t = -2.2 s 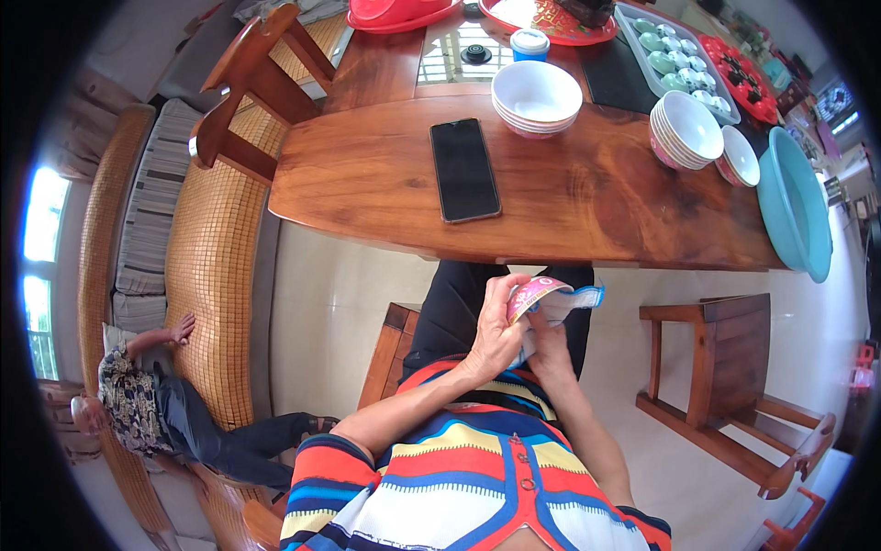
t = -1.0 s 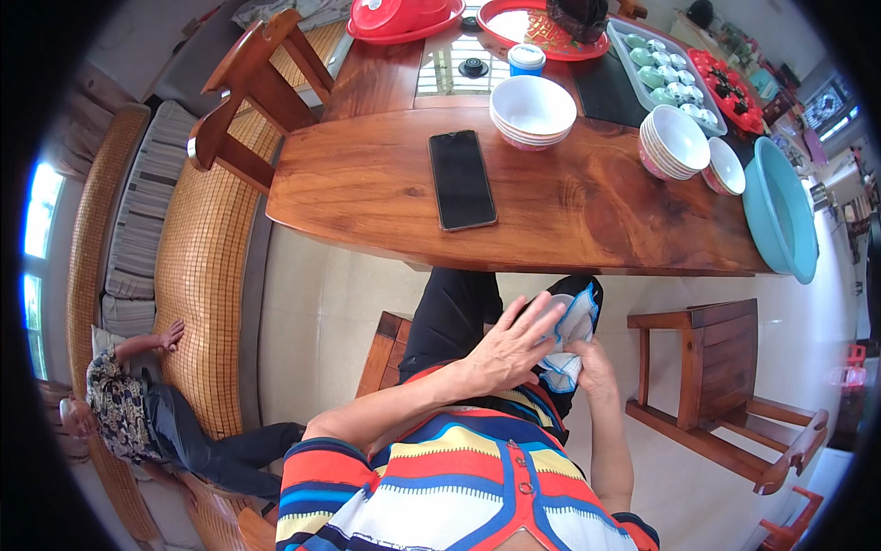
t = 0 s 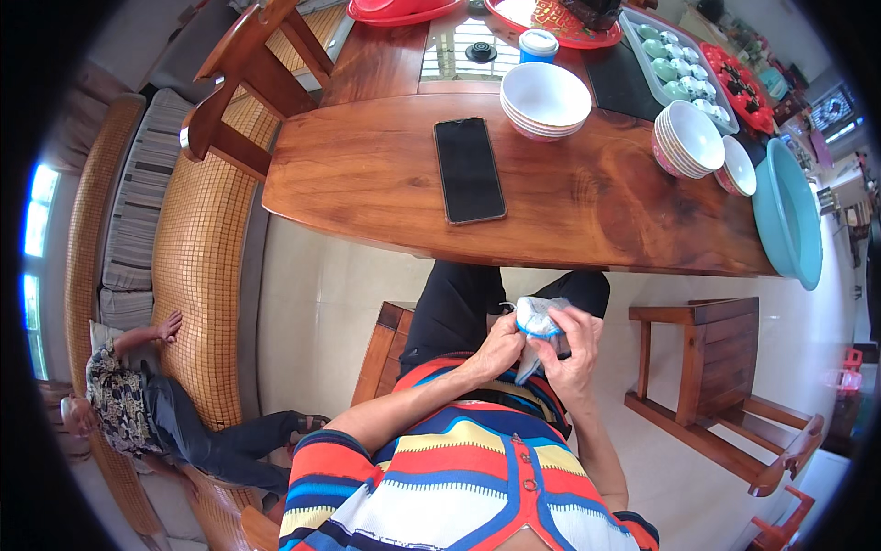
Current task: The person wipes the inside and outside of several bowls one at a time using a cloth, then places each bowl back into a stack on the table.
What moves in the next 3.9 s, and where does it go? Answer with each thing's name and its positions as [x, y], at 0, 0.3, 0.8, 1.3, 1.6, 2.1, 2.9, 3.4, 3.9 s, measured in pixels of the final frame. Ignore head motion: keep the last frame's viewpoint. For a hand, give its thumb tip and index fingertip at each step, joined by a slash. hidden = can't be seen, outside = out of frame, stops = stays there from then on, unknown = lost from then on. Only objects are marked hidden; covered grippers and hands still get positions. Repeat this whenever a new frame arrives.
pink patterned bowl: [537, 335] [532, 332] [539, 334] [547, 336] [533, 320] [525, 335] [554, 332] [518, 348] [527, 329]
white cloth with blue trim: [540, 321] [539, 321] [538, 319] [586, 317] [576, 323] [551, 308] [594, 327] [537, 318] [562, 302]
left hand: [534, 329]/[549, 320] [538, 330]/[543, 322] [536, 332]/[535, 330] [524, 287]/[536, 302] [502, 276]/[532, 280] [526, 297]/[544, 295] [548, 325]/[529, 289] [518, 342]/[539, 319] [505, 338]/[533, 289]
right hand: [533, 345]/[553, 311] [552, 316]/[554, 299] [544, 321]/[547, 307] [611, 317]/[591, 295] [565, 369]/[586, 324] [536, 343]/[543, 324] [588, 335]/[600, 305] [528, 357]/[538, 304] [545, 306]/[563, 293]

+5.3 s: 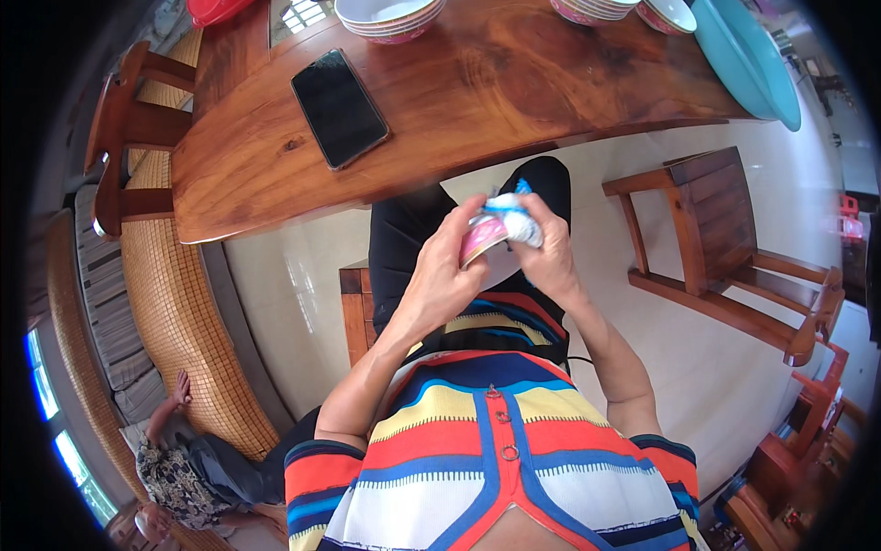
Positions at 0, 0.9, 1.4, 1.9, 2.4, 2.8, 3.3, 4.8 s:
pink patterned bowl: [486, 248] [475, 248] [475, 239] [506, 226] [482, 246] [483, 247] [478, 273] [469, 201]
white cloth with blue trim: [512, 220] [511, 222] [486, 253] [526, 248] [576, 202] [480, 233] [472, 253] [541, 199]
left hand: [471, 260]/[480, 201] [476, 260]/[467, 208] [454, 252]/[446, 197] [481, 277]/[492, 248] [495, 277]/[484, 274] [484, 251]/[491, 235] [477, 260]/[487, 249] [436, 210]/[449, 186]
right hand: [506, 231]/[507, 208] [501, 233]/[501, 210] [477, 230]/[476, 214] [519, 223]/[505, 223] [563, 210]/[582, 180] [489, 278]/[502, 215] [469, 287]/[467, 235] [516, 261]/[520, 199]

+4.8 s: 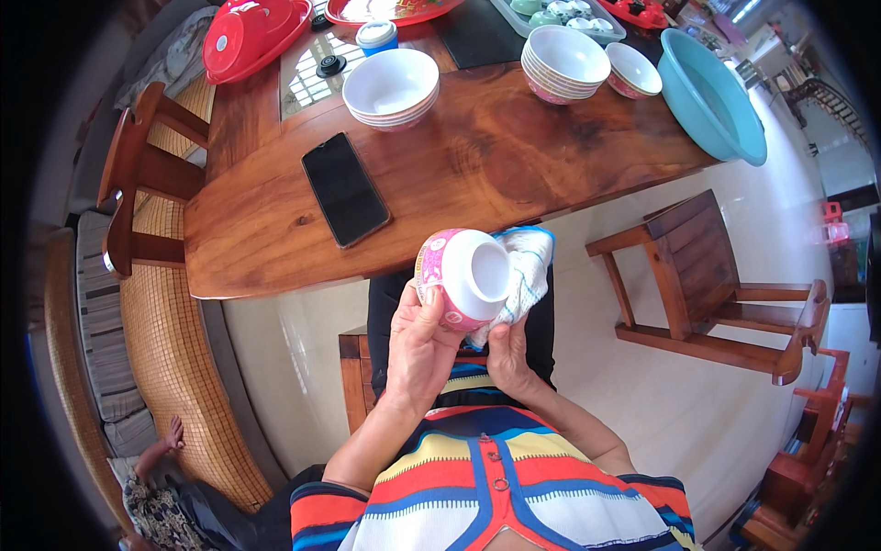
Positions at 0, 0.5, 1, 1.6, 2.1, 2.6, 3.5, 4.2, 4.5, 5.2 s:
pink patterned bowl: [461, 278] [492, 289] [508, 303] [481, 314] [469, 321] [458, 321] [484, 352] [492, 303] [527, 312] [464, 288]
white cloth with blue trim: [523, 273] [533, 284] [542, 265] [511, 277] [504, 293] [496, 294] [505, 304] [544, 297] [565, 296] [532, 301]
left hand: [434, 287]/[444, 265] [489, 324]/[489, 302] [510, 333]/[516, 312] [466, 307]/[482, 293] [452, 298]/[468, 289] [439, 297]/[456, 283] [480, 336]/[495, 334] [442, 295]/[463, 281] [505, 341]/[506, 300] [429, 270]/[459, 248]
right hand: [502, 328]/[505, 273] [500, 354]/[502, 299] [530, 306]/[533, 273] [520, 318]/[513, 271] [491, 340]/[502, 282] [497, 347]/[485, 306] [513, 324]/[496, 304] [566, 289]/[526, 272] [576, 288]/[541, 270] [490, 360]/[498, 301]

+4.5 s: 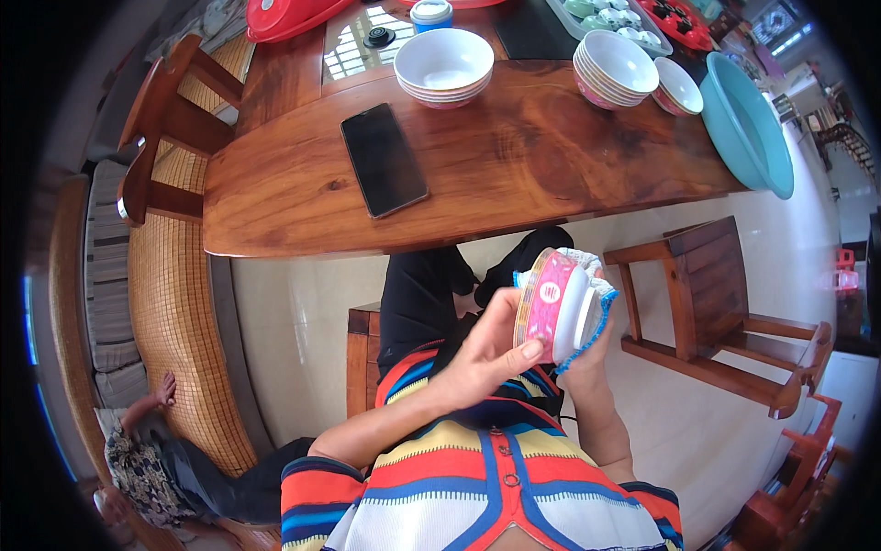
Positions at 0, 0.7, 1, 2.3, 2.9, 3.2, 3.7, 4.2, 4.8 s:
pink patterned bowl: [556, 306] [500, 273] [516, 276] [452, 31] [444, 50] stops
white cloth with blue trim: [591, 296] [561, 296] [558, 277] [586, 285] [657, 255] [679, 247] [722, 202] hidden hidden
left hand: [534, 332]/[536, 291] [467, 250]/[496, 233] [520, 293]/[527, 275] [462, 65]/[462, 46] [508, 83]/[514, 49] [567, 194]/[574, 175] [563, 212]/[571, 197] stops
right hand: [603, 290]/[570, 267] [513, 350]/[527, 292] [534, 330]/[545, 277] [607, 293]/[596, 265] [680, 251]/[661, 240] [682, 238]/[679, 227] [736, 207]/[737, 189] [737, 153]/[752, 149] [732, 150]/[745, 158]

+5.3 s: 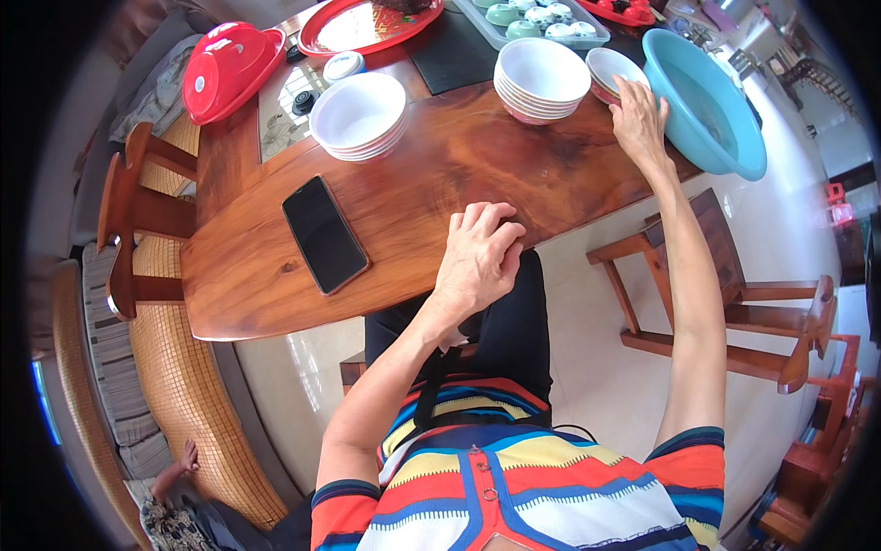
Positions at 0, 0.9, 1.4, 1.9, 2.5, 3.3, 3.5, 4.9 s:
white cloth with blue trim: hidden hidden hidden hidden hidden [650, 124] [653, 122] [692, 118]
light blue plastic basin: [705, 105] [705, 105] [705, 105] [703, 107] [683, 114] stops
short stack of pink bowls: [615, 76] [545, 66] [507, 47] stops
tall stack of pink bowls: [541, 83] [530, 98] [503, 79] stops
left hand: [514, 248]/[520, 234] [516, 247]/[522, 235] [513, 246]/[519, 233] [516, 246]/[524, 233] [515, 245]/[523, 231] [513, 247]/[519, 230] [515, 246]/[520, 231] [686, 86]/[701, 108]
right hand: [619, 105]/[620, 84] [553, 106]/[545, 74] [547, 79]/[561, 39] [672, 112]/[680, 109] [613, 113]/[632, 113] [668, 159]/[658, 127] [666, 157]/[659, 136] [702, 100]/[683, 92]

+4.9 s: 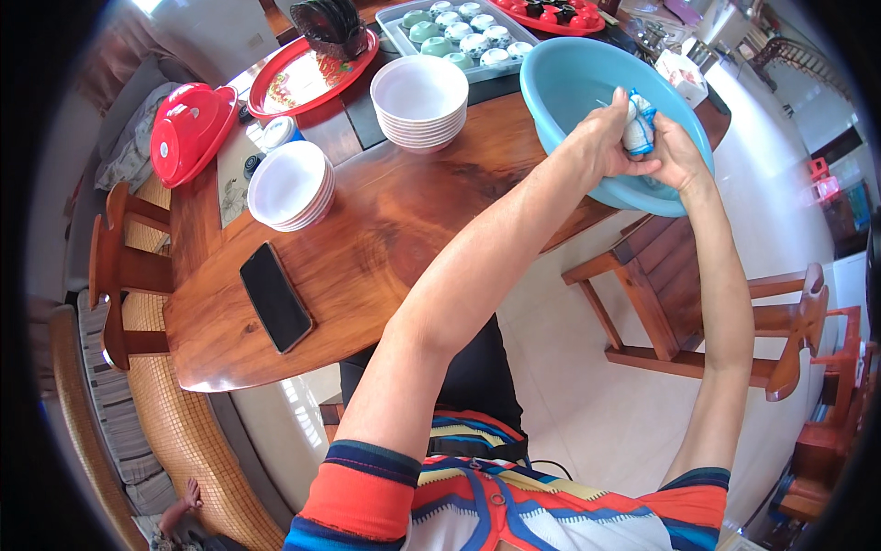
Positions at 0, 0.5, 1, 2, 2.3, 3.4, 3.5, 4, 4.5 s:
white cloth with blue trim: [637, 127] [645, 127] [625, 98] [633, 144] [636, 110] [646, 146] [645, 144] [643, 112] [484, 214]
left hand: [625, 93]/[646, 114] [658, 161]/[650, 153] [646, 132]/[632, 132] [619, 143]/[614, 137] [624, 139]/[613, 130] [621, 152]/[620, 147] [622, 151]/[622, 147] [613, 126]/[611, 92] [486, 254]/[473, 203]
right hand: [648, 104]/[627, 99] [636, 103]/[617, 98] [659, 108]/[650, 67] [626, 140]/[619, 113] [638, 125]/[642, 71] [619, 153]/[618, 142] [620, 156]/[618, 144] [644, 123]/[623, 78] [469, 216]/[469, 168]

